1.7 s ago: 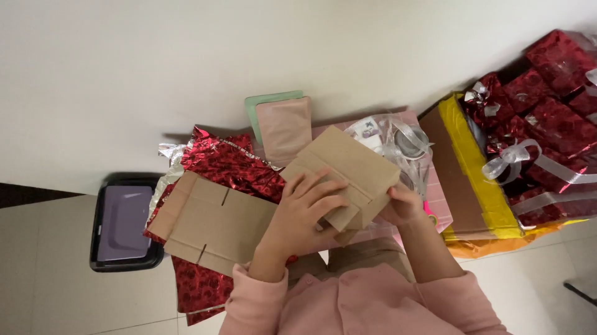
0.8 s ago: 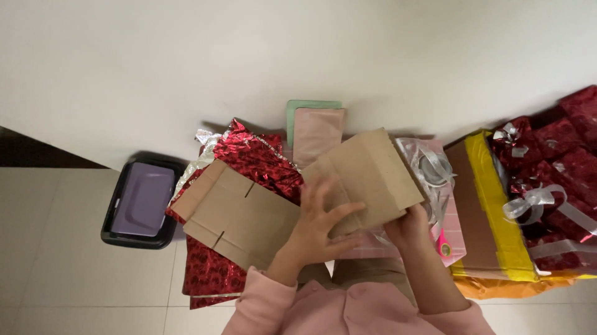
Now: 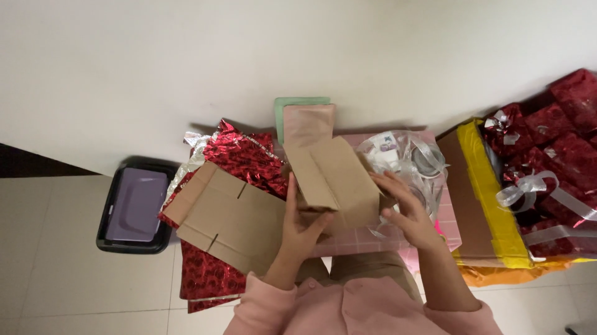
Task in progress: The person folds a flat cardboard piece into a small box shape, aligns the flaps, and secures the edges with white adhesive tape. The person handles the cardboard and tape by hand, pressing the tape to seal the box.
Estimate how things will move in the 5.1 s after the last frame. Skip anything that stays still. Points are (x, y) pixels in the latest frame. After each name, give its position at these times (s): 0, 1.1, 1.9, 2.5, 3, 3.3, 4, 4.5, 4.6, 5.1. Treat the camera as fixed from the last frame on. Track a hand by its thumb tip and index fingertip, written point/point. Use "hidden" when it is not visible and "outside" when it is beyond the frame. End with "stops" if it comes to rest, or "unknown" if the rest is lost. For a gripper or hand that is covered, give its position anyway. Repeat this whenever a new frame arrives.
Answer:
creased brown cardboard box: (334, 184) (349, 184) (352, 193) (356, 216) (352, 225) (347, 219) (255, 254) (225, 274) (226, 274) (250, 283)
brown cardboard box with slotted flaps: (235, 221) (235, 221) (235, 221) (235, 221) (235, 221) (235, 221) (235, 221) (235, 221) (216, 200) (232, 210)
left hand: (332, 217)/(292, 176) (334, 213)/(297, 183) (329, 228)/(312, 196) (322, 242)/(311, 196) (315, 235)/(306, 211) (313, 220)/(301, 217) (231, 273)/(227, 260) (202, 296)/(200, 286) (202, 296)/(200, 285) (227, 303)/(225, 292)
right hand: (379, 212)/(374, 180) (369, 234)/(403, 195) (388, 242)/(389, 207) (388, 206)/(392, 182) (391, 232)/(377, 204) (417, 207)/(383, 186) (276, 239)/(273, 210) (253, 216)/(251, 207) (254, 213)/(256, 191) (260, 214)/(263, 190)

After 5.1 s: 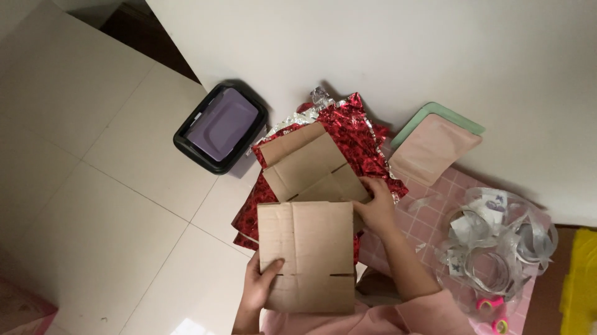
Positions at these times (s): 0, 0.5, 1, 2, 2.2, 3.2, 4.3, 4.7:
creased brown cardboard box: (306, 255) (287, 245) (285, 240) (311, 210) (319, 203) stops
brown cardboard box with slotted flaps: (315, 180) (327, 181) (331, 185) (396, 209) (386, 220) (436, 256) (449, 260) (455, 262)
left hand: (280, 260)/(280, 249) (264, 257)/(266, 246) (262, 256)/(263, 242) (293, 221)/(265, 204) (304, 219)/(267, 200) (452, 275)/(436, 274) (418, 243)/(403, 255) (429, 258)/(451, 261)
right hand: (346, 199)/(357, 179) (353, 198)/(364, 183) (361, 197)/(367, 185) (427, 218)/(427, 212) (416, 230)/(410, 223) (450, 284)/(444, 260) (503, 281)/(520, 268) (506, 274)/(500, 254)

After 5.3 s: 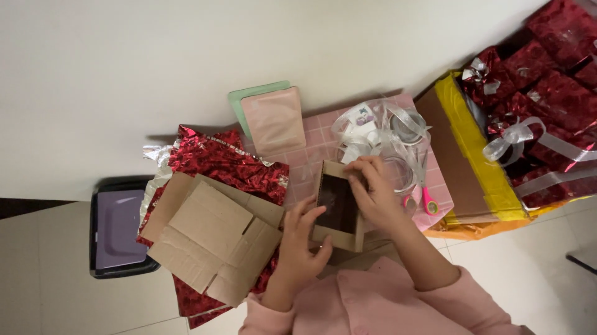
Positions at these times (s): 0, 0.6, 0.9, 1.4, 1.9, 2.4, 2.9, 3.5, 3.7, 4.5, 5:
creased brown cardboard box: (215, 242) (215, 242) (215, 242) (215, 242) (215, 242) (215, 242) (215, 242) hidden hidden (165, 243) (177, 259)
brown cardboard box with slotted flaps: (339, 207) (338, 207) (336, 206) (334, 215) (343, 208) (338, 206) (340, 208) (210, 261) (211, 258) (199, 281) (208, 290)
left hand: (327, 237)/(326, 209) (331, 232)/(337, 205) (348, 244)/(307, 197) (342, 257)/(328, 234) (341, 251)/(334, 249) (363, 248)/(319, 194) (338, 239)/(281, 206) (198, 292)/(169, 291) (199, 287)/(174, 288) (209, 301)/(182, 292) (202, 306)/(178, 300)
right hand: (353, 176)/(346, 170) (348, 172)/(340, 164) (358, 174)/(355, 163) (340, 191)/(339, 174) (356, 167)/(351, 166) (332, 207)/(332, 169) (362, 200)/(367, 163) (240, 234)/(231, 203) (236, 233)/(233, 200) (229, 271)/(217, 232) (242, 286)/(224, 263)

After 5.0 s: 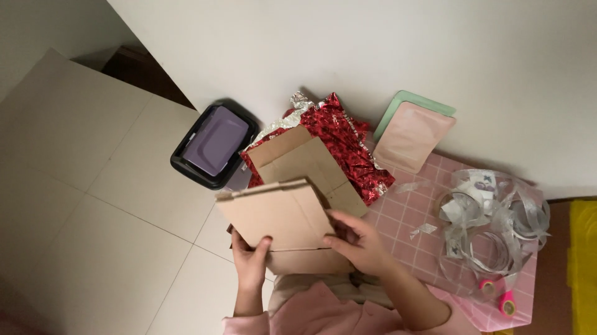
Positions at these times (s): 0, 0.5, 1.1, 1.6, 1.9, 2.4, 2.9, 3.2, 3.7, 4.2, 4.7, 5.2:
creased brown cardboard box: (280, 186) (305, 196) (290, 228) (297, 235) (297, 215) hidden hidden hidden hidden hidden hidden hidden
brown cardboard box with slotted flaps: (287, 226) (280, 225) (271, 235) (276, 240) (276, 232) (299, 193) (307, 192) stops
small brown cardboard box: (315, 172) (321, 175) (308, 186) (309, 189) (322, 180) (437, 179) (473, 211) (506, 224) (474, 220) (484, 226) (482, 216) (495, 210)
left hand: (268, 237)/(247, 219) (255, 228)/(254, 219) (257, 230)/(279, 227) (262, 232)/(285, 228) (256, 229)/(273, 223) (280, 192)/(258, 187) (334, 185)/(328, 173) (444, 225)/(452, 206) (435, 223)/(419, 229) (420, 224)/(412, 224) (392, 204)/(384, 209) (401, 189)/(393, 182)
right hand: (325, 241)/(325, 213) (337, 195)/(347, 177) (339, 194)/(346, 179) (338, 188)/(348, 173) (356, 182)/(355, 179) (461, 196)/(458, 190) (484, 220)/(491, 205) (464, 233)/(462, 216) (430, 233)/(424, 220) (453, 233)/(469, 210) (475, 237)/(478, 219) (459, 264)/(479, 222)

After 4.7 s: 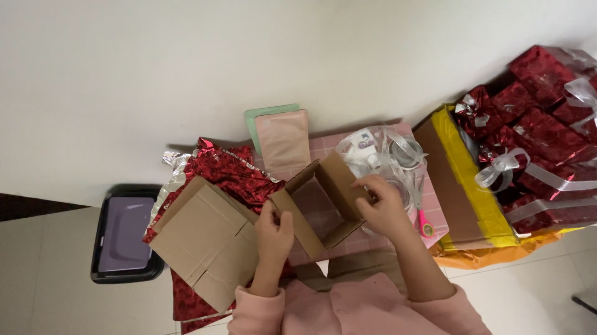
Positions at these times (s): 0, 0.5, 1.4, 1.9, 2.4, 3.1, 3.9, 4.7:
left hand: (285, 213)/(281, 221) (280, 200)/(273, 196) (313, 226)/(293, 202) (325, 217)/(295, 182) (320, 212)/(308, 185) (320, 210)/(307, 186) (318, 211)/(305, 186) (315, 209)/(299, 180)
right hand: (360, 201)/(352, 187) (351, 236)/(351, 191) (338, 223)/(325, 160) (331, 221)/(320, 186) (329, 218)/(324, 193) (324, 204)/(319, 175) (325, 205)/(317, 182) (333, 204)/(333, 172)

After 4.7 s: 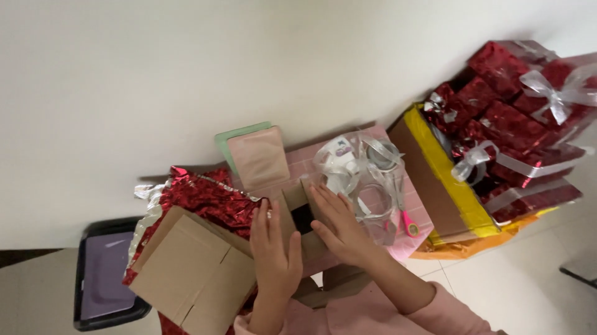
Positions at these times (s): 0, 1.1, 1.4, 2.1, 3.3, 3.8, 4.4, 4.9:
roll of white adhesive tape: (373, 201) (377, 198) (384, 192) (404, 200) (401, 210) (291, 245) (307, 274) (311, 271)
left hand: (295, 231)/(275, 203) (375, 223)/(378, 213) (379, 209)/(379, 199) (368, 193)/(363, 180) (395, 239)/(404, 251) (274, 266)/(273, 275) (290, 293)/(298, 288) (313, 278)/(315, 295)
right hand: (313, 223)/(310, 189) (401, 217)/(399, 204) (412, 204)/(409, 196) (420, 196)/(415, 181) (395, 227)/(387, 228) (329, 253)/(320, 217) (335, 252)/(311, 252) (327, 257)/(321, 251)

